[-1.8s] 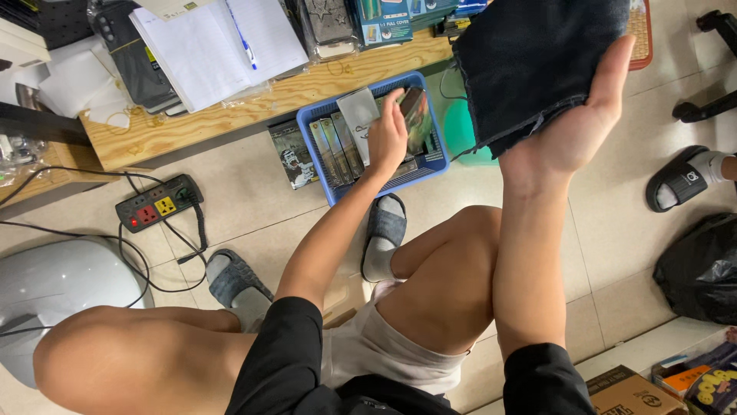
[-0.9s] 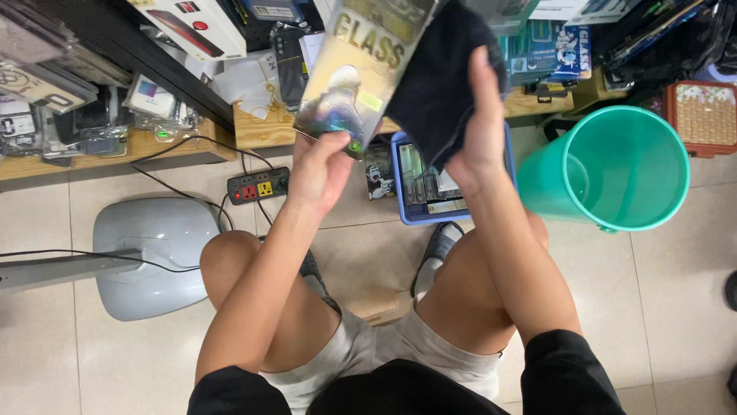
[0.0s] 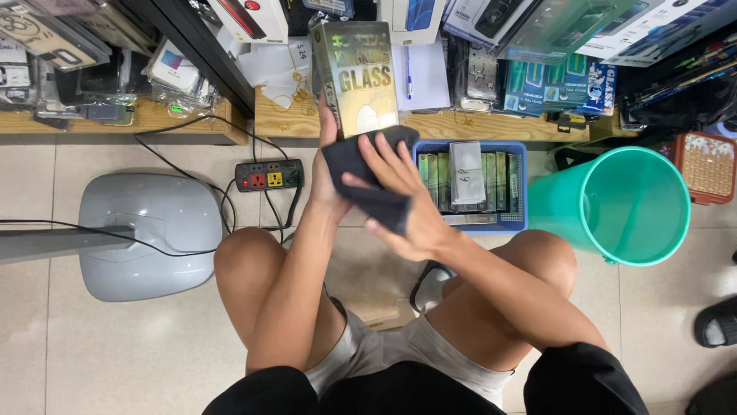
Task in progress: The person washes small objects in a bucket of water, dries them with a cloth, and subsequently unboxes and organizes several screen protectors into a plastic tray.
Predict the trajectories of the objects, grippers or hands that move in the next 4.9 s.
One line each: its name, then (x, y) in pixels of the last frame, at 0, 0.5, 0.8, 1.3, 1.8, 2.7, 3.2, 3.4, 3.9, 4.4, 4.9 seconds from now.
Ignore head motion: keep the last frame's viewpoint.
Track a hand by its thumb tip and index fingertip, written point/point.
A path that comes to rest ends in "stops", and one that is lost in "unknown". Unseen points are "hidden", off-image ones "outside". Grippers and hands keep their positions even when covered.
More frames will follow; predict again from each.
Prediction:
dark cloth: (371, 175) (423, 101) (475, 88) (433, 122) (406, 145) (456, 129) (423, 154) (417, 150) (364, 175) (377, 165) (438, 104)
glossy screen protector box: (359, 98) (403, 155) (423, 168) (348, 98) (367, 109) (382, 125) (365, 104) (362, 106) (332, 112) (384, 129) (410, 188)
left hand: (320, 105)/(355, 92) (393, 145)/(402, 120) (402, 196)/(410, 136) (345, 123)/(340, 97) (362, 127)/(331, 86) (372, 142)/(353, 98) (352, 116)/(341, 93) (356, 123)/(325, 99) (288, 104)/(356, 98) (346, 122)/(391, 118) (400, 160)/(424, 156)
right hand: (378, 215)/(354, 164) (415, 131)/(429, 68) (515, 84)/(476, 44) (471, 122)/(435, 102) (404, 174)/(403, 110) (514, 104)/(463, 90) (419, 133)/(401, 116) (375, 159)/(398, 111) (356, 206)/(344, 159) (371, 202)/(363, 139) (468, 100)/(451, 47)

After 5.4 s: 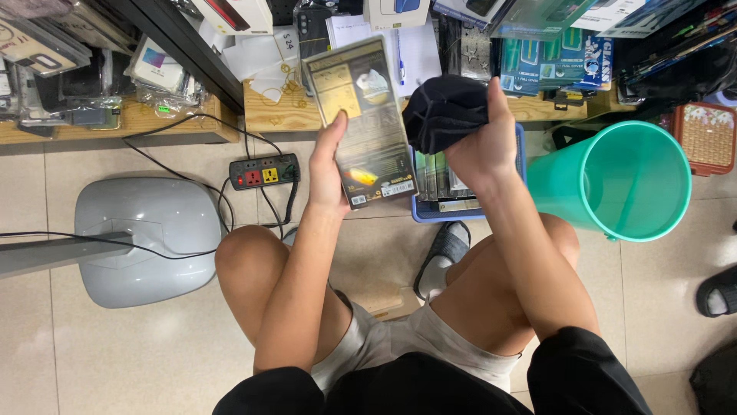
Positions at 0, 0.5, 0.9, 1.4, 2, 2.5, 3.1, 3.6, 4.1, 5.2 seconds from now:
dark cloth: (444, 112) (388, 199) (409, 138) (462, 103) (458, 114) (432, 132) (432, 121) (352, 199) (395, 192) (671, 160)
glossy screen protector box: (362, 123) (327, 105) (380, 150) (400, 166) (392, 132) (389, 147) (319, 117) (293, 121) (298, 113) (369, 139)
left hand: (345, 116)/(373, 100) (298, 104)/(280, 85) (361, 125)/(358, 98) (389, 141)/(393, 109) (402, 149)/(372, 131) (384, 158)/(374, 140) (287, 86)/(309, 106) (257, 91)/(279, 134) (259, 88)/(301, 87) (332, 126)/(341, 95)
right hand: (496, 82)/(446, 77) (385, 231)/(362, 173) (409, 168)/(390, 100) (459, 95)/(450, 74) (460, 106)/(438, 102) (442, 131)/(424, 133) (444, 115)/(437, 101) (350, 199)/(338, 166) (394, 169)/(398, 175) outside

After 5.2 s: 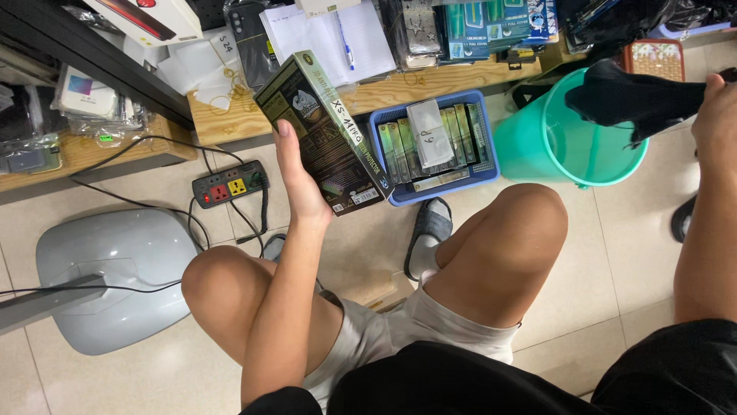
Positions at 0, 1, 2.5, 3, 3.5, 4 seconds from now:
dark cloth: (628, 101) (599, 138) (554, 143) stops
glossy screen protector box: (325, 133) (333, 134) (356, 134) (358, 134) (336, 136) (330, 135)
left hand: (282, 126)/(288, 92) (292, 127)/(307, 99) (378, 161)/(336, 103) (379, 164)/(348, 104) (363, 161)/(343, 105) (361, 163)/(347, 98)
right hand: (712, 66)/(718, 92) (666, 113)/(662, 137) (372, 125)/(362, 115) (374, 144)/(377, 122) (363, 147)/(371, 123) (364, 140)/(391, 136)

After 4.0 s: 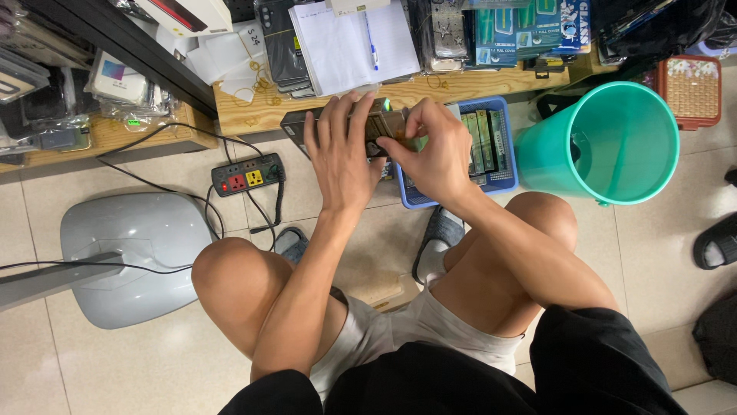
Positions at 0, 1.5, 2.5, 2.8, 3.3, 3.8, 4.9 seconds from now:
glossy screen protector box: (349, 130) (357, 133) (365, 127) (387, 93) (381, 44) (321, 15) (320, 79)
stack of screen protectors in white sleeves: hidden (364, 126) (378, 120) (423, 90) (428, 92) (412, 94) (448, 60)
left hand: (377, 161)/(369, 94) (385, 157)/(335, 84) (398, 159)/(366, 64) (417, 145)/(371, 31) (403, 106)/(387, 65) (339, 75)/(329, 37) (295, 73)/(312, 82)
right hand: (383, 137)/(410, 135) (388, 151)/(393, 158) (364, 117)/(371, 67) (421, 71)/(424, 47) (443, 62)/(421, 44) (431, 63)/(411, 66) (506, 57)/(500, 56)

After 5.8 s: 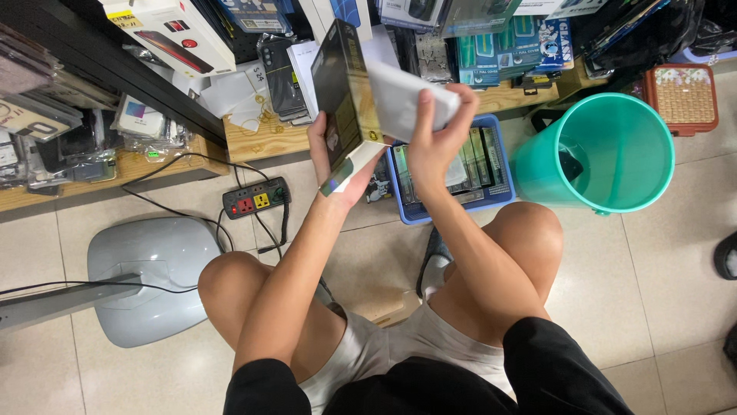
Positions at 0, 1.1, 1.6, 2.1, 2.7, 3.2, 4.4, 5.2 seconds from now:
glossy screen protector box: (346, 98) (310, 96) (259, 92) (257, 91) (285, 92) (319, 89) (469, 153) (469, 153)
stack of screen protectors in white sleeves: (403, 101) (356, 128) (323, 126) (324, 116) (344, 125) (361, 158) (346, 126) (350, 106)
single screen protector in white sleeve: hidden hidden (368, 110) (414, 93) (354, 91) hidden hidden hidden
left hand: (322, 108)/(352, 100) (306, 97)/(324, 107) (242, 92)/(276, 92) (244, 97)/(276, 94) (270, 97)/(295, 91) (316, 107)/(337, 115) (336, 115)/(332, 97) (337, 106)/(275, 90)
right hand: (433, 92)/(450, 90) (342, 147)/(345, 144) (434, 112)/(421, 105) (463, 86)/(477, 75) (379, 128)/(371, 115) (347, 166)/(347, 128) (510, 123)/(522, 113) (383, 121)/(417, 92)

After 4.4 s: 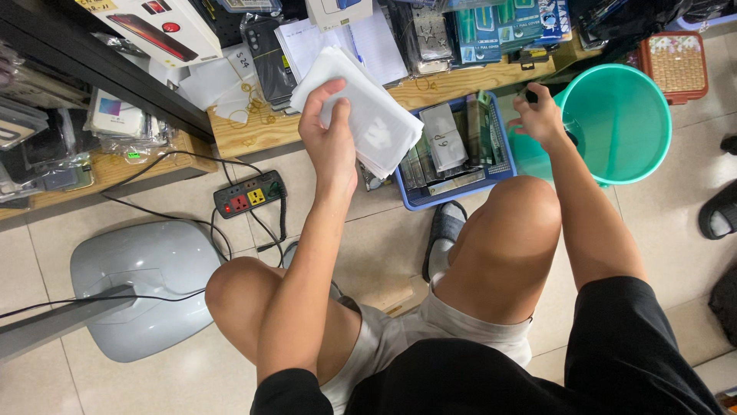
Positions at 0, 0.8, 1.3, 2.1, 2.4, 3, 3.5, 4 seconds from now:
stack of screen protectors in white sleeves: (360, 113) (368, 91) (408, 105) (352, 100) (344, 105) (356, 112) (376, 105) (338, 94)
left hand: (349, 102)/(344, 81) (358, 92)/(285, 77) (395, 133)/(392, 69) (403, 132)/(335, 33) (372, 119)/(344, 51) (360, 113)/(355, 54) (390, 106)/(403, 64) (317, 77)/(364, 67)
right hand: (515, 101)/(525, 89) (403, 106)/(434, 72) (403, 113)/(410, 97) (400, 95)/(360, 111) (404, 93)/(350, 105) (405, 104)/(385, 100) (427, 92)/(390, 84) (371, 138)/(375, 135)

